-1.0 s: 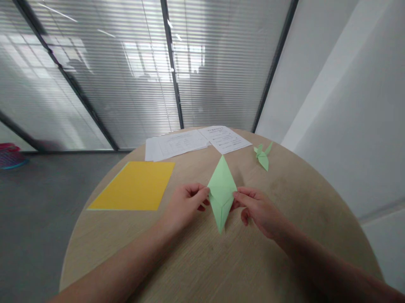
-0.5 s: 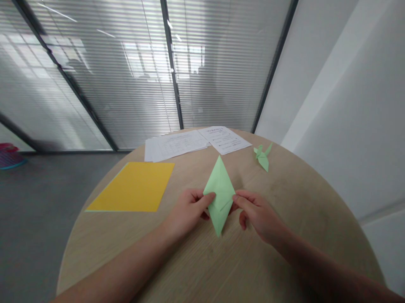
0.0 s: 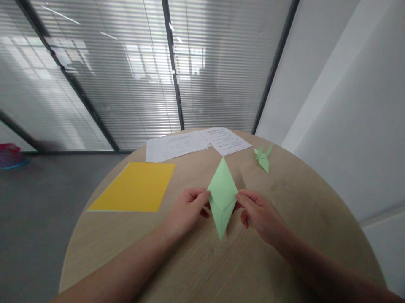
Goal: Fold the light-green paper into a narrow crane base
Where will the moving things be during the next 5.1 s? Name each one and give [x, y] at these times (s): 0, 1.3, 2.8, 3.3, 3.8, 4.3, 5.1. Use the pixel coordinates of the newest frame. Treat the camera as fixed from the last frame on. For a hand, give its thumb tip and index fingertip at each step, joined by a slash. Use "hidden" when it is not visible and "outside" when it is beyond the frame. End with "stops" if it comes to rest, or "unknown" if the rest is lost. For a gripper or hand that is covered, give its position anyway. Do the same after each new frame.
left hand: [215, 194]/[215, 208] [216, 198]/[218, 183] [214, 193]/[216, 186] [218, 197]/[211, 198] [205, 205]/[220, 192] [212, 201]/[219, 184] [219, 205]/[230, 196]
right hand: [232, 197]/[232, 209] [227, 194]/[226, 205] [228, 200]/[225, 191] [228, 202]/[227, 198] [228, 200]/[230, 197] [231, 200]/[230, 186] [229, 200]/[225, 181]

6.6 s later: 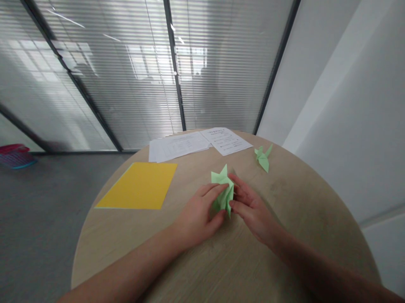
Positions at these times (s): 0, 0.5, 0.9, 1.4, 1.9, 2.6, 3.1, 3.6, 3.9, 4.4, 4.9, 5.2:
partly folded light-green paper: [223, 189] [222, 186] [223, 189] [225, 186] [226, 186] [222, 193] [220, 193] [214, 191] [212, 194] [212, 210] [225, 204] [225, 204]
left hand: [222, 212]/[230, 189] [219, 203]/[220, 208] [220, 198]/[220, 201] [230, 213]/[230, 191] [220, 209]/[231, 193] [213, 195]/[219, 186] [205, 191]/[206, 166] [204, 188]/[206, 175] [206, 187]/[207, 177] [205, 186]/[213, 173] [210, 187]/[213, 173] [216, 191]/[217, 177]
right hand: [227, 203]/[227, 176] [224, 202]/[223, 177] [224, 203]/[226, 175] [228, 197]/[234, 172] [227, 204]/[231, 174] [226, 206]/[225, 178] [225, 205]/[223, 178] [222, 208]/[222, 180] [223, 208]/[222, 189] [216, 217]/[214, 190] [229, 194]/[222, 188] [232, 192]/[223, 186]

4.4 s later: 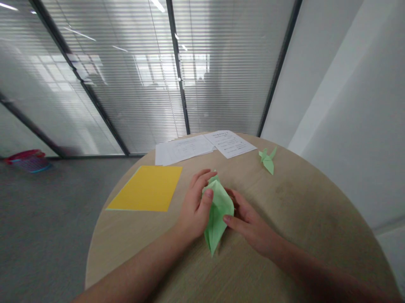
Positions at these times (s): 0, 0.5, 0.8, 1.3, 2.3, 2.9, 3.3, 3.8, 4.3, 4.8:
partly folded light-green paper: [218, 212] [231, 206] [230, 206] [233, 210] [234, 211] [236, 213] [237, 212] [240, 215] [240, 225] [244, 220]
left hand: [211, 188]/[218, 176] [215, 189]/[218, 175] [221, 193]/[222, 179] [224, 199]/[227, 185] [227, 198]/[227, 199] [226, 204]/[227, 202] [227, 205]/[228, 202] [229, 211]/[230, 206] [227, 214]/[225, 221] [230, 219]/[225, 221]
right hand: [222, 219]/[219, 192] [234, 196]/[227, 190] [237, 194]/[228, 188] [239, 198]/[237, 182] [239, 195]/[239, 193] [241, 196]/[237, 194] [242, 189]/[239, 189] [247, 184]/[247, 184] [240, 193]/[237, 183] [249, 202]/[253, 172]

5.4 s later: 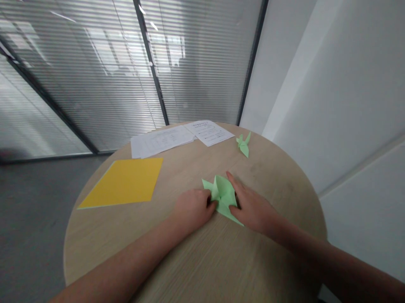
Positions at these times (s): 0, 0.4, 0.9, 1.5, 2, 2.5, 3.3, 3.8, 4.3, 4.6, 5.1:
partly folded light-green paper: [223, 198] [222, 196] [221, 196] [219, 198] [215, 201] [214, 203] [215, 205] [214, 205] [218, 206] [219, 210] [221, 211]
left hand: [214, 202]/[208, 206] [215, 203]/[208, 206] [214, 202]/[209, 183] [215, 185]/[218, 176] [204, 190]/[211, 190] [200, 191]/[203, 195] [193, 195]/[199, 199] [192, 191]/[200, 178] [215, 221]/[211, 201] [211, 209]/[210, 195] [212, 207]/[215, 198]
right hand: [234, 206]/[227, 173] [235, 205]/[227, 177] [231, 203]/[230, 180] [230, 203]/[225, 186] [230, 204]/[221, 194] [232, 204]/[222, 198] [232, 205]/[221, 204] [233, 205]/[222, 205] [233, 207]/[224, 207] [229, 217]/[224, 219] [229, 207]/[220, 203]

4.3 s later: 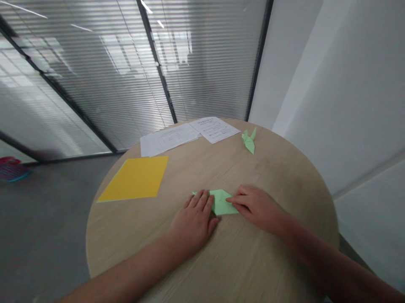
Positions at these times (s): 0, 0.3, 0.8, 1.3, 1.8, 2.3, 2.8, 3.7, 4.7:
partly folded light-green paper: [220, 203] [220, 207] [222, 207] stops
left hand: [216, 217]/[213, 198] [212, 206]/[212, 191] [214, 203]/[217, 195] [217, 207]/[218, 207] [219, 222]/[221, 207] [222, 231]/[222, 211] [223, 234]/[223, 211] [217, 215]/[223, 201] [216, 217]/[217, 191]
right hand: [234, 204]/[226, 204] [229, 214]/[226, 215] [230, 204]/[221, 199] [233, 207]/[223, 206] [231, 208]/[222, 206] [230, 211]/[223, 206] [229, 210]/[224, 209] [229, 189]/[221, 186] [222, 188]/[215, 183]

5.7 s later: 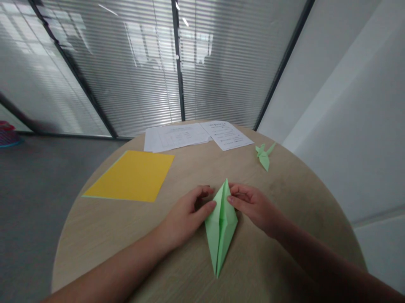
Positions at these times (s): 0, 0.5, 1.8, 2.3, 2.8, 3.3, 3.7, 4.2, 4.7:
partly folded light-green paper: [221, 224] [211, 224] [206, 239] [205, 246] [203, 243] [213, 249] [209, 246] [209, 250] [209, 253]
left hand: [215, 202]/[216, 194] [215, 197]/[213, 191] [209, 196]/[211, 204] [212, 199]/[214, 195] [210, 194]/[213, 203] [214, 201]/[208, 220] [213, 199]/[209, 216] [214, 199]/[217, 199] [207, 194]/[210, 200]
right hand: [226, 199]/[226, 203] [216, 198]/[214, 193] [213, 199]/[209, 195] [212, 203]/[207, 201] [212, 202]/[209, 198] [215, 199]/[212, 200] [215, 201]/[210, 202] [215, 204]/[207, 207] [213, 207]/[206, 212]

